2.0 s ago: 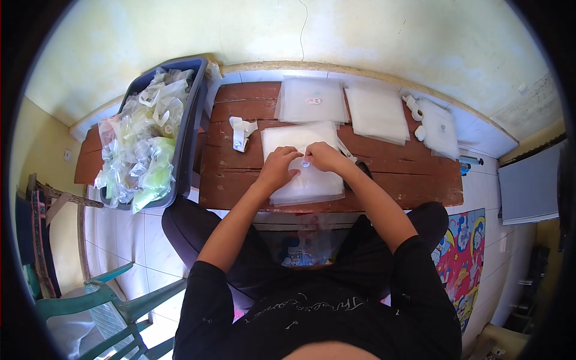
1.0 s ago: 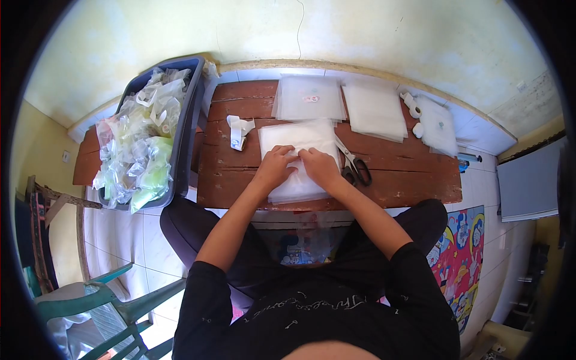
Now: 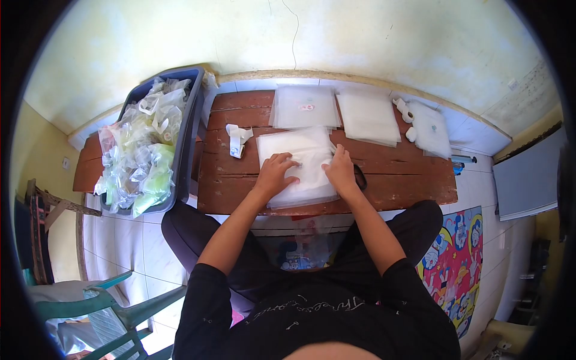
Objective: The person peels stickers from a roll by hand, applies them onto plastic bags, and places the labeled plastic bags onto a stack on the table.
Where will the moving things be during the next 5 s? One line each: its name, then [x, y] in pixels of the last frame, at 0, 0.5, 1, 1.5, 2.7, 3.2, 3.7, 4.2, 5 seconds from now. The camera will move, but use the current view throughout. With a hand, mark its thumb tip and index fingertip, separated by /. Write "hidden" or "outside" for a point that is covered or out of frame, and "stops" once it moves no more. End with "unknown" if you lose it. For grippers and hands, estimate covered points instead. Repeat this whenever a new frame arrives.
clear plastic bag: [297, 167] [297, 167] [297, 167] [304, 163] [322, 151] [313, 132] [308, 111] [306, 109] [304, 107]
small round bluish sticker: [299, 166] [299, 166] [298, 165] [306, 158] [323, 149] [315, 130] [308, 114] [305, 111] [303, 106]
right hand: [327, 162]/[339, 147] [321, 163]/[334, 155] [324, 151]/[330, 151] [332, 141]/[333, 134] [359, 137]/[358, 139] [347, 123]/[344, 119] [334, 109]/[335, 102] [333, 106]/[338, 95] [314, 116]/[316, 105]

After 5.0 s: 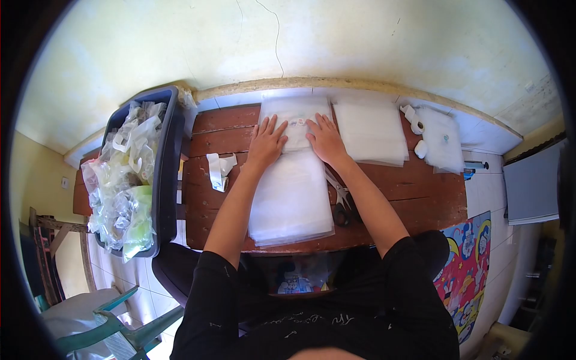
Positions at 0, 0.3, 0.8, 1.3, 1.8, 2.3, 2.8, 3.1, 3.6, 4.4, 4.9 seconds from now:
small round bluish sticker: hidden hidden hidden hidden hidden [240, 179] [237, 185] [237, 187] [234, 189] [264, 187] [255, 180]
left hand: [286, 138]/[286, 122] [278, 153]/[274, 141] [242, 193]/[240, 187] [213, 186]/[206, 176] [233, 183]/[230, 175] [235, 179]/[241, 177] [230, 177]/[239, 181] [232, 177]/[241, 184] [223, 175]/[228, 182] [262, 191]/[259, 185] [248, 180]/[252, 178]
right hand: [307, 135]/[309, 121] [308, 151]/[310, 138] [265, 199]/[263, 191] [225, 196]/[220, 186] [238, 182]/[236, 171] [243, 183]/[238, 172] [241, 187]/[238, 181] [241, 188]/[240, 186] [238, 187]/[238, 184] [266, 190]/[264, 185] [267, 183]/[268, 178]

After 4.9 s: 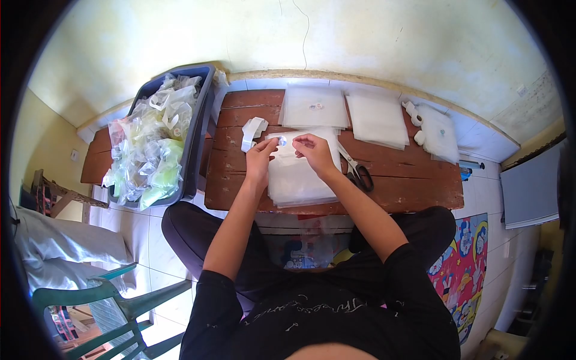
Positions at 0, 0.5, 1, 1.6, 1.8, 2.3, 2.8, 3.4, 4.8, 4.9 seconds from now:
clear plastic bag: [303, 167] [303, 167] [303, 167] [303, 167] [303, 167] [303, 167] [303, 167] [303, 167] [314, 162] [316, 158]
small round bluish sticker: [282, 141] [295, 142] [311, 162] [305, 165] [305, 165] [305, 165] [305, 164] [305, 164] [319, 157] [320, 151]
left hand: [276, 140]/[278, 141] [286, 145]/[292, 142] [297, 166]/[297, 151] [297, 174]/[298, 159] [297, 174]/[299, 160] [297, 175]/[301, 163] [297, 175]/[302, 166] [297, 174]/[299, 163] [290, 170]/[279, 150] [289, 169]/[279, 151]
right hand: [293, 143]/[293, 141] [300, 141]/[299, 141] [314, 157]/[316, 159] [305, 161]/[307, 161] [306, 160]/[308, 160] [306, 159]/[308, 158] [306, 159]/[309, 156] [313, 168]/[308, 166] [346, 145]/[348, 141] [348, 136]/[348, 137]

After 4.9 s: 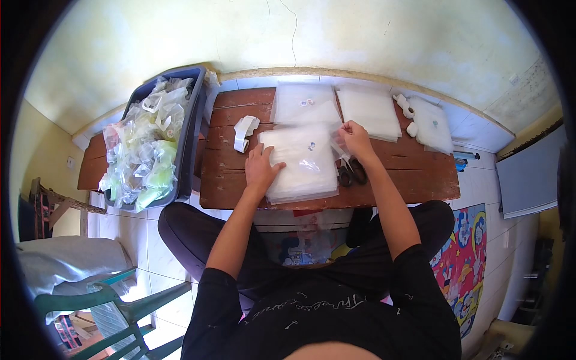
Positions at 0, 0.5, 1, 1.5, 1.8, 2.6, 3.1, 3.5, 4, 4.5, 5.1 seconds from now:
white sticker roll strip: [244, 131] [244, 131] [244, 131] [244, 131] [244, 131] [244, 131] [247, 131] [256, 135] [260, 132] stops
clear plastic bag: [309, 153] [329, 123] [310, 108] [307, 103] stops
small round bluish sticker: [312, 146] [311, 128] [310, 110] [307, 104] stops
left hand: [282, 165]/[271, 148] [275, 129]/[293, 140] [288, 111]/[285, 105] [282, 103]/[278, 95] [292, 113]/[290, 102] [274, 136]/[271, 135] [246, 150]/[238, 146] [262, 139]/[265, 150] [276, 143]/[276, 146] [276, 145]/[278, 146] [279, 148]/[281, 152]
right hand: [340, 130]/[339, 131] [347, 108]/[340, 112] [340, 103]/[338, 106] [335, 104]/[337, 103] [324, 110]/[326, 101] [286, 134]/[286, 130] [248, 159]/[244, 146] [270, 152]/[269, 141] [283, 139]/[283, 134] [282, 145]/[280, 137] [285, 150]/[280, 142]

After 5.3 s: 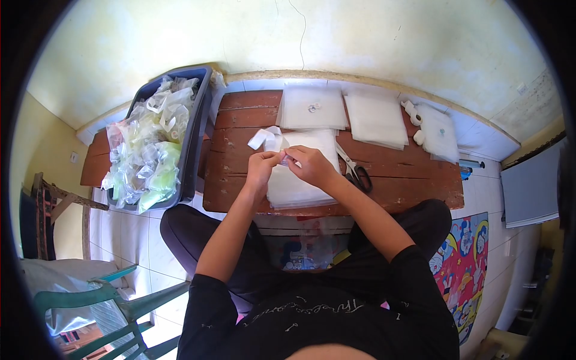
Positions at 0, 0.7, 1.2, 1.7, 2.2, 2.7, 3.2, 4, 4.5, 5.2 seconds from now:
white sticker roll strip: [270, 140] [273, 139] [274, 139] [274, 139] [279, 142] [286, 142] [291, 141] [286, 140] [283, 139] [281, 139]
left hand: [282, 153]/[284, 158] [286, 153]/[285, 144] [285, 154]/[283, 145] [286, 153]/[284, 146] [293, 157]/[285, 150] [293, 155]/[283, 146] [294, 155]/[283, 146] [285, 149]/[288, 146] [285, 150]/[289, 148] [283, 149]/[286, 145]
right hand: [290, 159]/[288, 153] [291, 151]/[291, 140] [291, 152]/[293, 145] [292, 150]/[294, 144] [293, 145]/[295, 140] [296, 144]/[299, 135] [296, 142]/[301, 129] [296, 142]/[295, 134] [290, 152]/[288, 145] [297, 143]/[298, 140]

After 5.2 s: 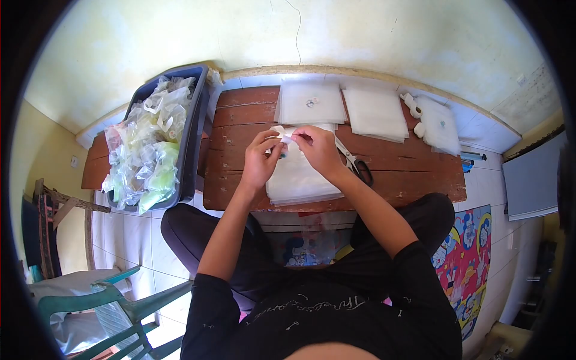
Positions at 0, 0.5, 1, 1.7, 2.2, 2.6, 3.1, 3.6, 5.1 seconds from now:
white sticker roll strip: [279, 135] [244, 124] [245, 130] [244, 135] stops
small round pink sticker: [286, 139] [295, 136] [289, 148] [295, 155] [300, 154] [306, 155] [307, 162] stops
left hand: [281, 145]/[284, 140] [240, 121]/[237, 116] [264, 148]/[251, 134] [295, 159]/[295, 156] [294, 153]/[299, 154] [295, 159]/[294, 152] [295, 174]/[297, 163] [294, 175]/[299, 165] [294, 174]/[294, 161]
right hand: [294, 138]/[296, 135] [300, 135]/[300, 133] [295, 152]/[293, 148] [297, 157]/[296, 152] [304, 155]/[304, 155] [306, 155]/[311, 158] [308, 162]/[312, 166] [306, 163]/[308, 167] [331, 152]/[336, 140]

